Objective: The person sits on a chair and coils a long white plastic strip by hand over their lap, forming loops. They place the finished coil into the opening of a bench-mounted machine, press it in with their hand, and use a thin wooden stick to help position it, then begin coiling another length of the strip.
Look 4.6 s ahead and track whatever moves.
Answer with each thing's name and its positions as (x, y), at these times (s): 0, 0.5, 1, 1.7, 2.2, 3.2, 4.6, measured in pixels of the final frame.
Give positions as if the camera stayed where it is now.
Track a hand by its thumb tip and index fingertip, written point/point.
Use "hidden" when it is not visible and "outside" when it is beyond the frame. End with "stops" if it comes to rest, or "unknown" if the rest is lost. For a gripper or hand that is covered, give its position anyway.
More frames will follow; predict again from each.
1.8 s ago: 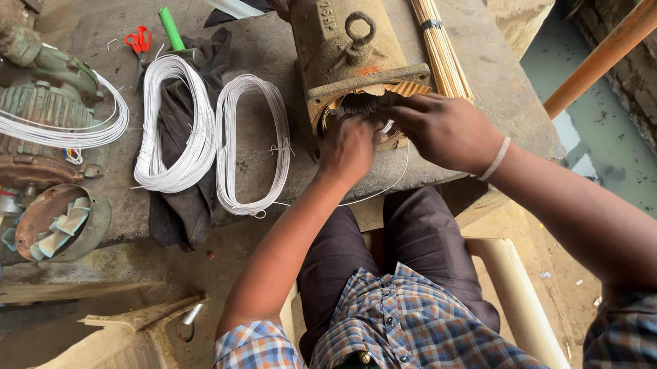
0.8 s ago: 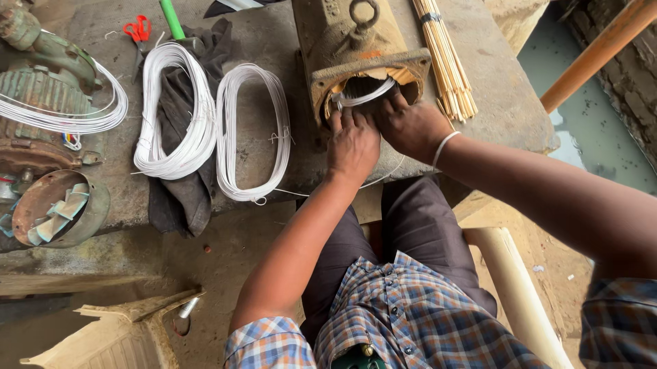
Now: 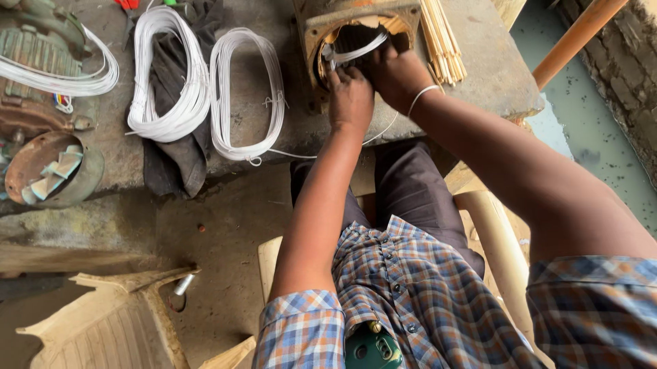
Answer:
tan metal motor housing: (356, 39) (359, 36) (358, 45) (359, 38) (359, 38) (359, 38) (360, 59)
left hand: (358, 83)/(350, 79) (347, 70)/(326, 79) (343, 71)/(321, 76) (345, 99)/(344, 86) (359, 88)/(353, 56) (355, 85)/(350, 85) (382, 58)/(377, 67)
right hand: (374, 72)/(366, 61) (380, 46)/(391, 35) (385, 47)/(403, 34) (358, 102)/(356, 93) (375, 85)/(366, 53) (374, 74)/(371, 69) (387, 67)/(391, 64)

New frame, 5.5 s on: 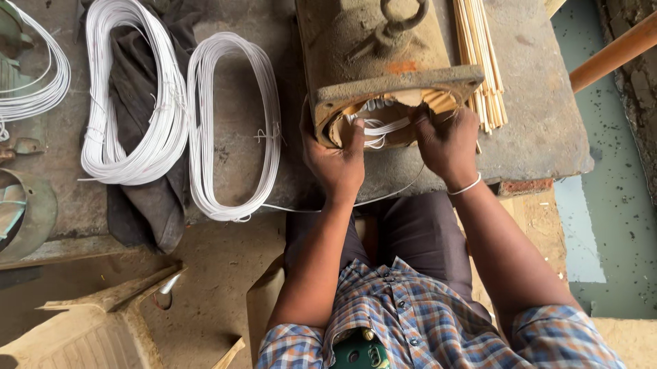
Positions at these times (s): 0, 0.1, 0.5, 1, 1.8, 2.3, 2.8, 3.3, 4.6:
tan metal motor housing: (385, 67) (384, 67) (392, 99) stops
oval bundle of white wire coils: (234, 127) (234, 127) (234, 127) (235, 126) (273, 281) (343, 298) (335, 294) (346, 307) (282, 319)
left hand: (361, 122)/(316, 99) (362, 122)/(316, 98) (349, 160)/(307, 131) (266, 213)/(231, 211) (294, 236)/(260, 227) (351, 340)/(333, 297) (321, 300)/(314, 274) (341, 346)/(340, 309) outside
right hand: (415, 107)/(417, 111) (416, 106)/(419, 110) (438, 129)/(460, 106) (422, 226)/(423, 213) (476, 321)/(460, 307) (352, 308)/(334, 297) (352, 317)/(324, 292) (335, 305)/(329, 299) (347, 269)/(343, 257)

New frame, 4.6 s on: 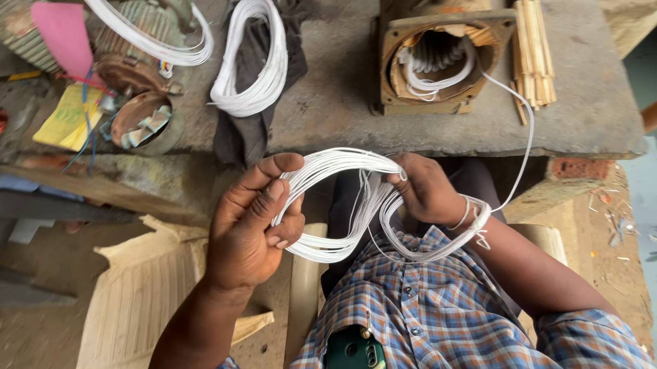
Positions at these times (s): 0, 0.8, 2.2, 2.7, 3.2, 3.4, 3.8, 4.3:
oval bundle of white wire coils: (331, 203) (378, 218) (377, 232) (357, 222) (363, 211) (370, 215) (373, 220) (372, 228)
thin white wire coil: (431, 225) (462, 228) (479, 232) (485, 234) (496, 235) (490, 234) (500, 231) (488, 234)
left hand: (278, 186)/(298, 167) (346, 182)/(356, 204) (353, 200)/(353, 218) (318, 202)/(317, 223) (313, 196)/(315, 203) (345, 194)/(338, 213) (350, 182)/(353, 192) (369, 184)/(369, 178)
right hand: (388, 178)/(387, 172) (373, 180)/(384, 174) (371, 215)/(377, 206) (386, 216)/(386, 197) (397, 204)/(400, 189) (391, 208)/(398, 192) (394, 219)/(392, 193) (382, 222)/(391, 206)

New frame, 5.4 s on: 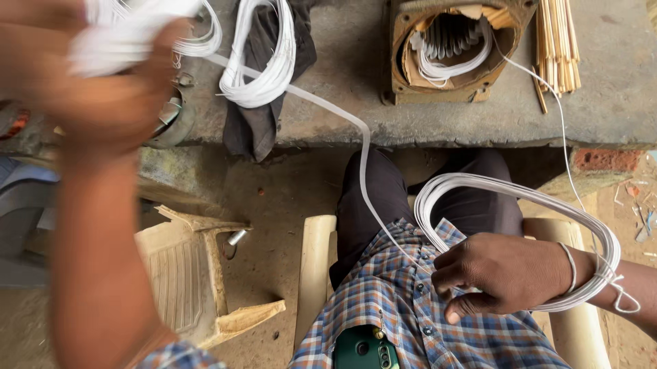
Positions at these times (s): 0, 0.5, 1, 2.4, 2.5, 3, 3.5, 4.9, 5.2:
oval bundle of white wire coils: (133, 31) (321, 64) (326, 68) stops
thin white wire coil: (516, 241) (512, 236) (484, 263) (506, 208) (508, 209) (520, 191) (479, 198) (418, 191) (413, 178)
left hand: (200, 60)/(148, 49) (329, 134)/(319, 119) (508, 247)/(552, 222) (502, 150)/(501, 124) (512, 167)/(515, 136) (526, 141)/(517, 117) (479, 125)/(486, 103) (365, 176)/(325, 101) (342, 147)/(334, 78)
right hand: (449, 326)/(455, 301) (424, 309)/(427, 286) (433, 321)/(422, 306) (557, 151)/(536, 139) (550, 161)/(538, 141) (579, 142)/(570, 114) (494, 124)/(499, 131) (504, 276)/(534, 178) (500, 272)/(524, 188)

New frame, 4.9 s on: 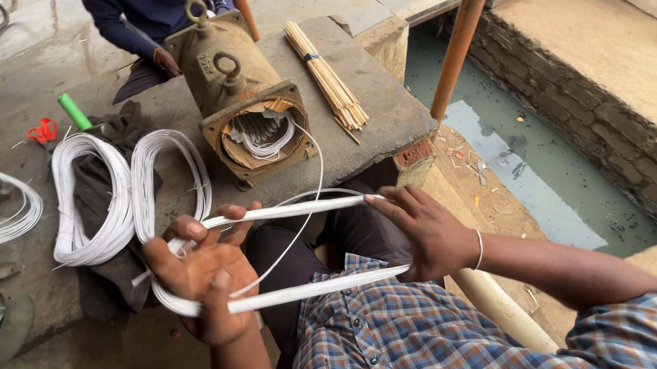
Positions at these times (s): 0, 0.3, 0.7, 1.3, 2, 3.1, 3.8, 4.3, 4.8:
thin white wire coil: (287, 256) (282, 246) (314, 224) (329, 234) (312, 229) (288, 231) (326, 243) (324, 236) (329, 246)
left hand: (226, 275)/(151, 234) (194, 261)/(159, 206) (287, 221)/(291, 190) (314, 202)/(307, 188) (254, 217)/(261, 205) (193, 225)/(205, 214) (311, 204)/(315, 198) (298, 214)/(304, 218) (314, 242)/(325, 230)
right hand: (398, 277)/(366, 196) (397, 274)/(369, 204) (368, 241)/(355, 172) (338, 197)/(327, 203) (311, 206)/(321, 210) (342, 209)/(357, 219) (340, 197)/(340, 204) (323, 190)/(332, 195) (335, 208)/(341, 205)

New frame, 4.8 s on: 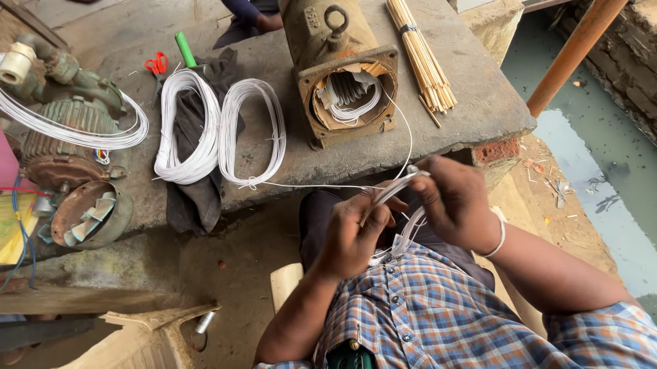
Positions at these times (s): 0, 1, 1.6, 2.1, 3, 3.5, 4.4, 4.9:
thin white wire coil: (396, 215) (421, 177) (426, 154) (406, 208) (404, 210) (396, 198) (390, 215) (390, 196)
left hand: (384, 207)/(395, 200) (395, 186)/(397, 190) (389, 220)/(380, 216) (381, 194)/(384, 186) (373, 205)/(409, 220) (365, 189)/(386, 188) (363, 206)/(388, 194) (360, 172)/(373, 171)
right hand: (412, 180)/(417, 180) (444, 107)/(443, 118) (487, 64)/(481, 83) (435, 184)/(438, 172) (420, 177)/(403, 178) (423, 179)/(399, 181) (422, 197)/(393, 201) (404, 164)/(390, 182)

